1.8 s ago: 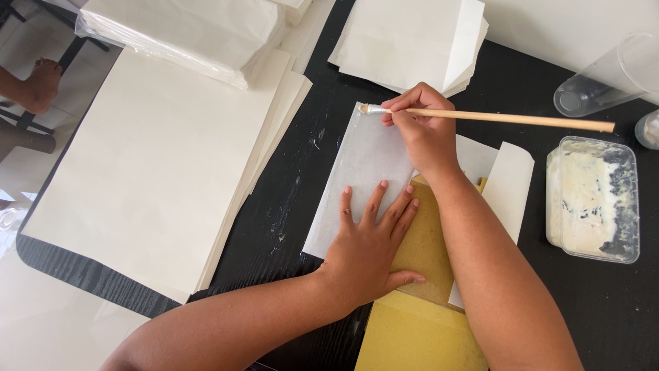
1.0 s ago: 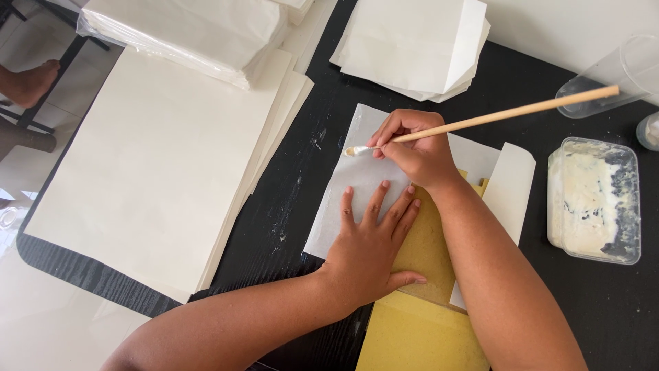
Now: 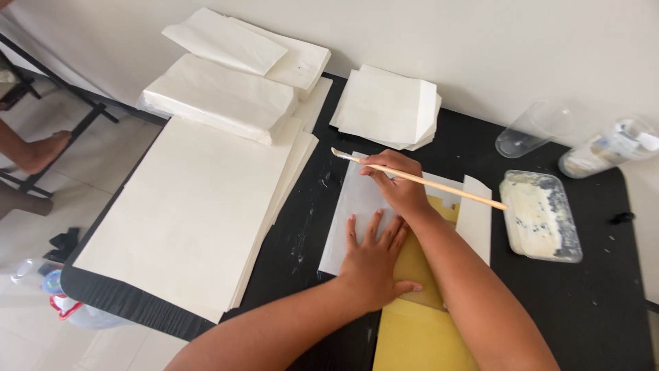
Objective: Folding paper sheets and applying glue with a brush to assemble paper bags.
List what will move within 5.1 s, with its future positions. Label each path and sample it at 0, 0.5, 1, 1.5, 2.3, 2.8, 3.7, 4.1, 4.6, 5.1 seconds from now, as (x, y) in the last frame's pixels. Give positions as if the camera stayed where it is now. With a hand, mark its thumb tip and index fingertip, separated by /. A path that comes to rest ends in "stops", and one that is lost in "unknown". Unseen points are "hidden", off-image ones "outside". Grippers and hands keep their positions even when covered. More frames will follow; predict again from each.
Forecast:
wooden glue brush: (418, 179) (413, 167) (587, 203) (556, 234) stops
left hand: (422, 285)/(406, 222) (419, 287)/(405, 226) (415, 265)/(405, 227) (415, 256)/(407, 227) (420, 269)/(408, 229) (419, 262)/(408, 228) (398, 183)/(385, 173) (396, 171)/(396, 151) (417, 181)/(407, 165) (377, 193)/(359, 171)
right hand: (362, 169)/(361, 162) (433, 154)/(409, 127) (577, 212)/(568, 192) (534, 206)/(542, 202) (448, 221)/(458, 194) (458, 241)/(465, 215) stops

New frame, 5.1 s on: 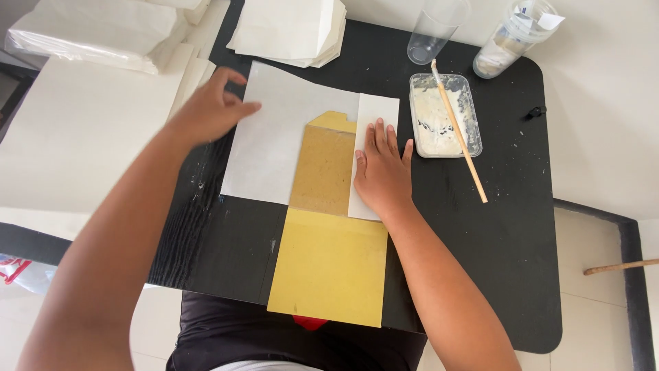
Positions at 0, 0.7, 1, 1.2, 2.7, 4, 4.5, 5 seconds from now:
white paper bag sheet: (311, 146) (323, 145) (342, 141) (340, 143) (344, 153) stops
left hand: (257, 104)/(243, 88) (289, 204)/(296, 199) (302, 197)/(310, 152) (305, 193)/(310, 152) (343, 247)/(352, 206) (377, 117)/(379, 100) (351, 209)/(362, 176) (357, 193)/(367, 163)
right hand: (361, 152)/(370, 125) (360, 151)/(369, 128) (360, 151)/(369, 129) (359, 149)/(369, 128) (377, 156)/(376, 125) (373, 152)/(375, 126) stops

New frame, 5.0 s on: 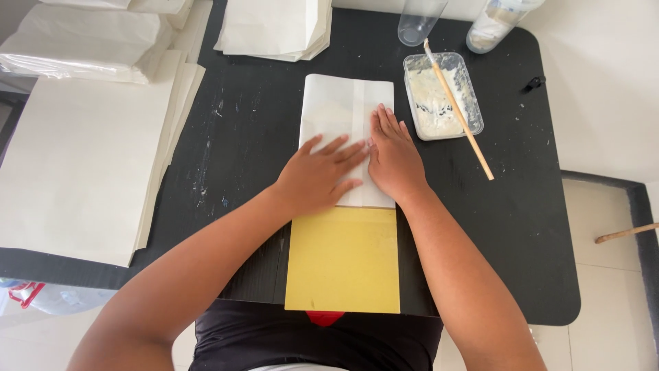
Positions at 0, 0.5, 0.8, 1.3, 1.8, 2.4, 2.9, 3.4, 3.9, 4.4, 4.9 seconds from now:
left hand: (360, 182)/(367, 152) (372, 115)/(371, 90) (372, 114)/(370, 88) (354, 231)/(365, 198) (363, 162)/(363, 126) (364, 104)/(366, 88) (352, 190)/(366, 162) (352, 168)/(362, 145) (370, 119)/(373, 93) (343, 222)/(350, 192) (324, 128)/(318, 126)
right hand: (372, 142)/(373, 116) (373, 141)/(373, 116) (372, 140)/(372, 115) (372, 141)/(373, 116) (372, 140)/(373, 116) (373, 141)/(373, 116) (373, 143)/(373, 117) (373, 142)/(373, 115) (373, 141)/(373, 115) (370, 142)/(371, 117) (356, 145)/(352, 132)

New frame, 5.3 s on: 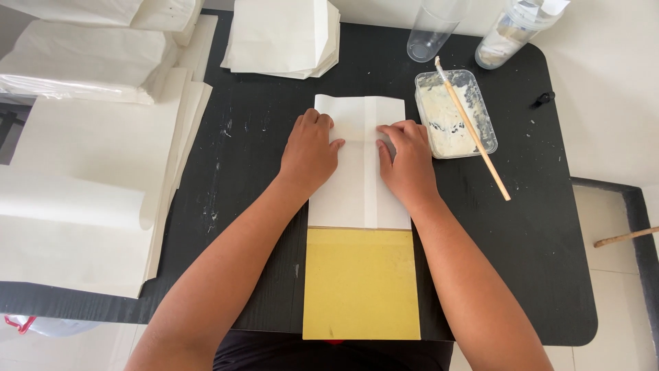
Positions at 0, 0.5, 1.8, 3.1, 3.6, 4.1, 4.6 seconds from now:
white paper bag sheet: (359, 162) (361, 161) (357, 174) (365, 176) stops
left hand: (340, 139)/(327, 131) (341, 138)/(326, 127) (341, 150)/(362, 131) (366, 163)/(361, 168) (370, 171)/(357, 167) (368, 177)/(353, 166) (379, 177)/(361, 161)
right hand: (382, 141)/(379, 132) (382, 139)/(389, 129) (390, 171)/(385, 135) (388, 173)/(392, 135) stops

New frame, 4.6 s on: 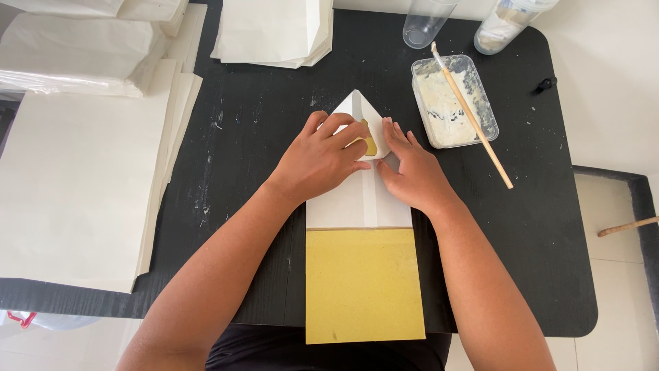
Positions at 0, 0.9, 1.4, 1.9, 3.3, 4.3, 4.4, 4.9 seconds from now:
left hand: (371, 169)/(353, 153) (379, 167)/(370, 163) (371, 145)/(364, 136) (362, 151)/(355, 120) (386, 187)/(364, 179) (372, 179)/(366, 129) (371, 180)/(369, 132) (359, 170)/(370, 146)
right hand: (382, 166)/(387, 126) (404, 164)/(396, 115) (386, 151)/(390, 117) (363, 145)/(372, 117) (372, 143)/(377, 114) (363, 154)/(367, 125) (362, 156)/(371, 125) (373, 145)/(376, 124)

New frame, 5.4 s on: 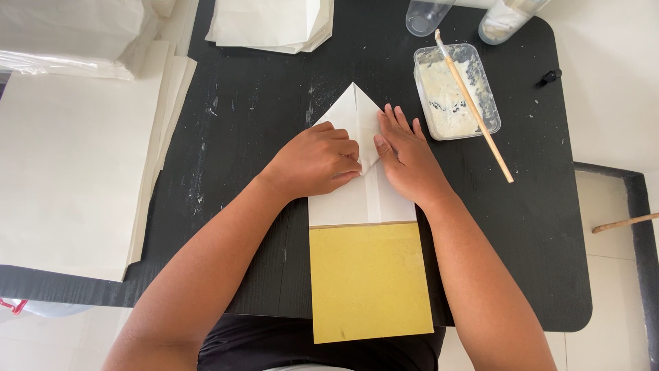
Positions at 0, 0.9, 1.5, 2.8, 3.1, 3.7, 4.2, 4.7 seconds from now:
left hand: (355, 171)/(357, 169) (343, 190)/(354, 179) (362, 157)/(368, 123) (369, 183)/(377, 99) (352, 203)/(357, 145) (354, 192)/(362, 149) (383, 155)/(387, 105) (378, 165)/(385, 102)
right hand: (374, 138)/(377, 114) (361, 154)/(378, 115) (351, 172)/(377, 119) (359, 164)/(380, 121) (353, 164)/(382, 121) (347, 169)/(382, 125) (348, 170)/(382, 125) (374, 152)/(389, 123)

